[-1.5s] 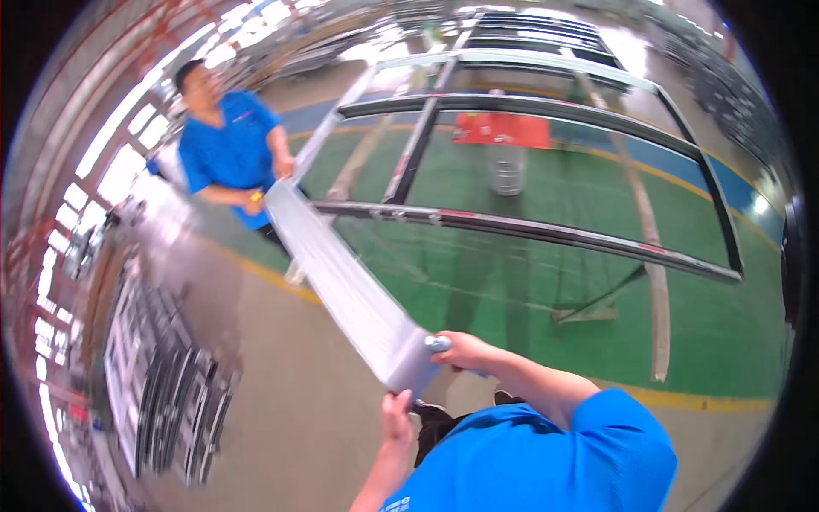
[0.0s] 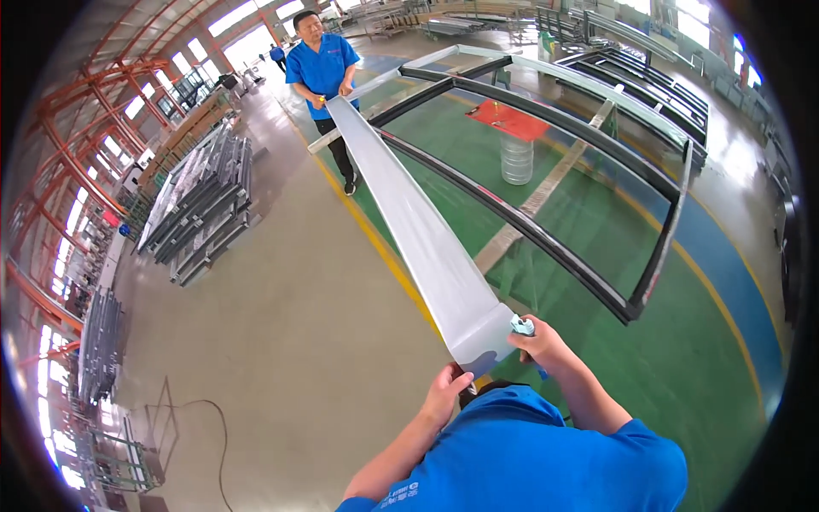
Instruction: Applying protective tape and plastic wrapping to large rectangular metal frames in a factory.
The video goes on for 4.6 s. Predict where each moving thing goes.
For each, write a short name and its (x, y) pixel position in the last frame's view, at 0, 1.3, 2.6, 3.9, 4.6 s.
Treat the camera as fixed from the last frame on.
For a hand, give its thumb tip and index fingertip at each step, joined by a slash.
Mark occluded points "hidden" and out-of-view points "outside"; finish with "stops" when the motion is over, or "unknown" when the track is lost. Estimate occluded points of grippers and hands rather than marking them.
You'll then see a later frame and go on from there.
roll of grey protective film: (484, 343) (667, 321) (651, 333) (638, 334) (638, 336)
light blue utility knife: (526, 333) (687, 307) (672, 316) (646, 304) (641, 294)
left hand: (468, 374)/(469, 363) (657, 336)/(656, 352) (641, 344)/(641, 350) (634, 342)/(631, 349) (634, 341)/(631, 349)
right hand: (510, 338)/(513, 333) (682, 310)/(678, 307) (665, 320)/(663, 319) (636, 292)/(635, 298) (636, 297)/(633, 300)

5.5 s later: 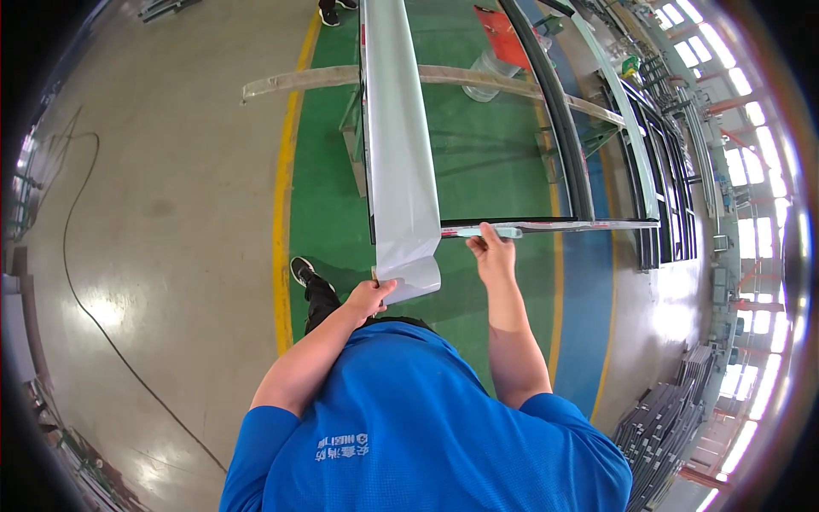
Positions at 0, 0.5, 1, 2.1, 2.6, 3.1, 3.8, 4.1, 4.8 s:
roll of grey protective film: (409, 280) (404, 284) (363, 290) (236, 105) (268, 100) (266, 90) stops
light blue utility knife: (488, 232) (441, 228) (422, 232) (381, 139) (376, 149) (418, 286) (436, 263) (440, 256) (427, 296)
left hand: (393, 281)/(391, 290) (383, 295)/(375, 299) (351, 293)/(347, 294) (220, 114)/(227, 121) (253, 113)/(244, 122) (368, 66)/(375, 43) (425, 211)/(429, 210) (427, 226)/(422, 222) (405, 224)/(402, 224)
right hand: (485, 224)/(488, 225) (432, 234)/(433, 233) (400, 238)/(427, 240) (366, 146)/(388, 150) (364, 140)/(372, 156) (425, 267)/(418, 275) (442, 251)/(433, 256) (438, 239)/(431, 247) (431, 278)/(435, 287)

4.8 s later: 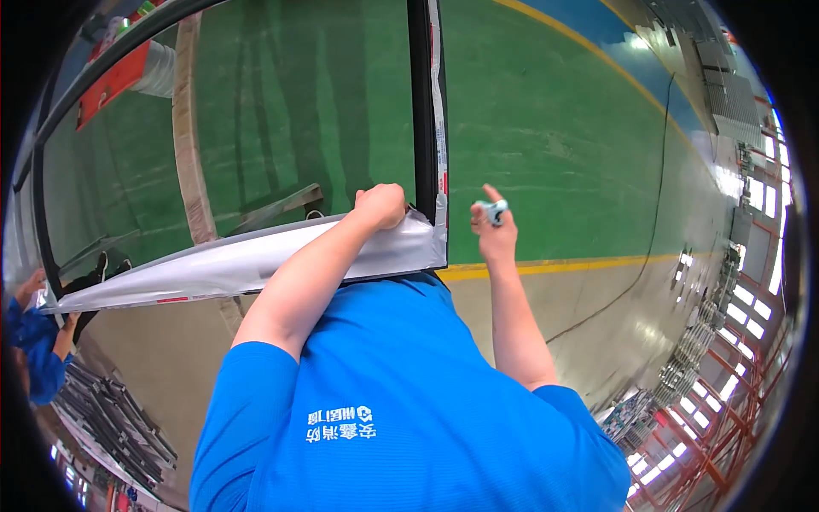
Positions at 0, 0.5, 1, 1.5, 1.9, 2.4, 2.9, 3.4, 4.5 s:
light blue utility knife: (494, 212) (458, 243) (465, 250) (465, 250) (462, 246) (485, 235) (489, 228) (533, 225) (493, 142)
left hand: (399, 209)/(394, 207) (391, 236)/(383, 234) (407, 250)/(403, 258) (404, 254)/(400, 259) (416, 232)/(410, 247) (388, 289)/(370, 261) (221, 305)/(216, 265) (137, 300)/(112, 280) (218, 313)/(193, 311)
right hand: (477, 205)/(482, 194) (431, 251)/(447, 237) (439, 256)/(453, 243) (440, 257)/(452, 244) (437, 252)/(445, 237) (463, 242)/(467, 224) (465, 233)/(467, 218) (513, 215)/(520, 216) (474, 139)/(482, 133)

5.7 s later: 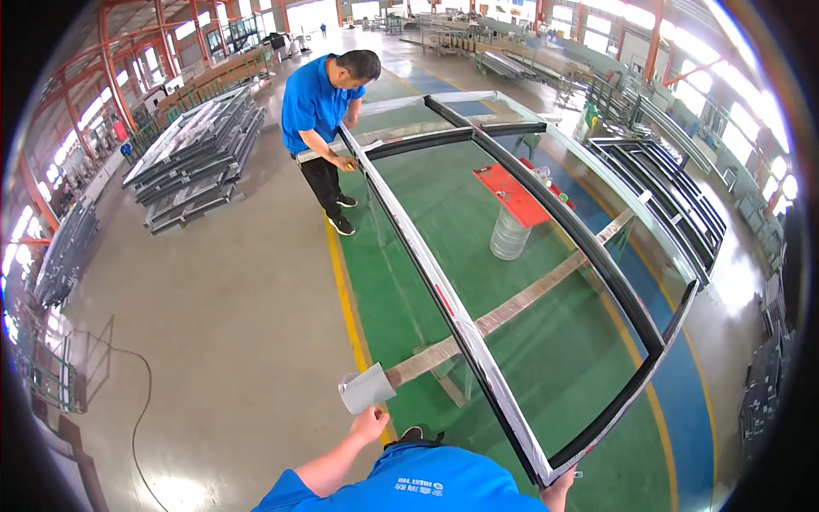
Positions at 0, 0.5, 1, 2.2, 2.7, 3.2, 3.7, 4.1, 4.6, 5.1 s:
roll of grey protective film: (367, 389) (367, 389) (367, 388) (385, 477) outside outside outside outside outside outside
light blue utility knife: (575, 475) (574, 478) (575, 479) (545, 483) (566, 504) outside (512, 486) (513, 488) (518, 483) (554, 482)
left hand: (387, 414)/(377, 412) (338, 445)/(332, 448) (354, 399)/(346, 400) (335, 483)/(326, 475) outside outside outside outside outside outside
right hand: (578, 460)/(566, 450) (573, 463)/(563, 458) (572, 468)/(563, 462) (538, 489)/(552, 477) outside/(551, 509) outside (521, 502)/(506, 489) (525, 501)/(508, 489) (531, 496)/(513, 486) (566, 494)/(542, 482)

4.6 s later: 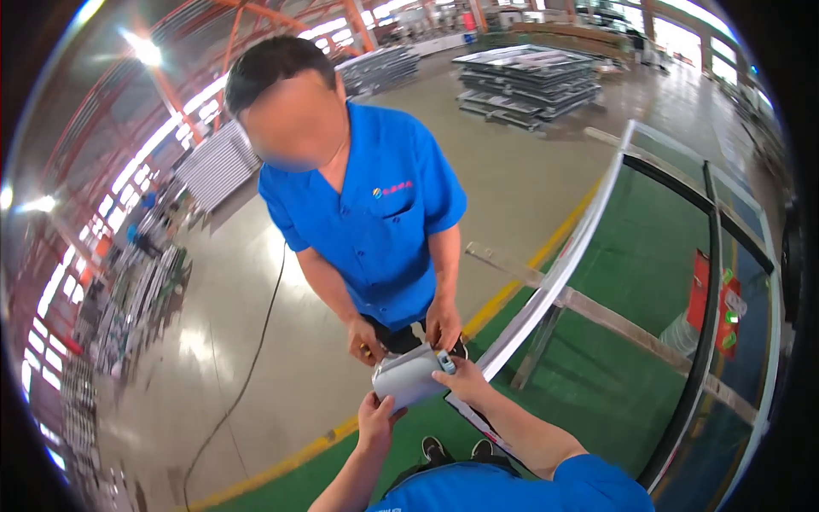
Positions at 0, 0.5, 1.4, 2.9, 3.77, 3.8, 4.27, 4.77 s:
roll of grey protective film: (409, 378) (408, 400) outside hidden hidden hidden hidden hidden
light blue utility knife: (445, 362) (449, 394) outside hidden hidden hidden hidden hidden
left hand: (389, 397)/(389, 389) (393, 418)/(391, 412) outside unknown
right hand: (433, 375)/(441, 365) (435, 409)/(448, 388) outside unknown

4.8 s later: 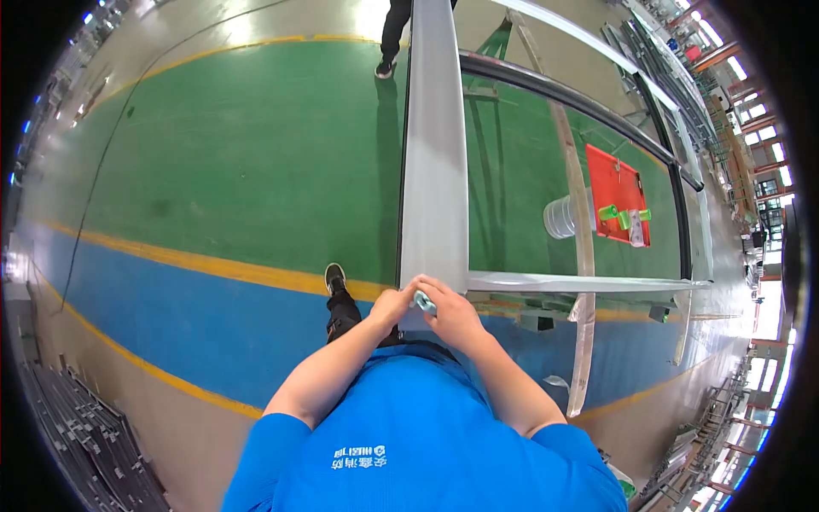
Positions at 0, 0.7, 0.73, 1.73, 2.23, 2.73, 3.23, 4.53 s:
light blue utility knife: (425, 303) (489, 301) (480, 299) (491, 294) (485, 311) (448, 318) (450, 308) (475, 318)
left hand: (417, 280)/(410, 304) (418, 292)/(419, 299) (417, 292)/(418, 299) (413, 294)/(410, 300) (407, 290)/(404, 297) (407, 292)/(407, 277) (434, 294)/(445, 258) (409, 297)/(407, 304)
right hand: (427, 315)/(419, 286) (498, 293)/(493, 290) (488, 293)/(485, 290) (484, 287)/(487, 281) (472, 321)/(474, 315) (436, 323)/(444, 322) (437, 319)/(440, 313) (460, 319)/(465, 321)

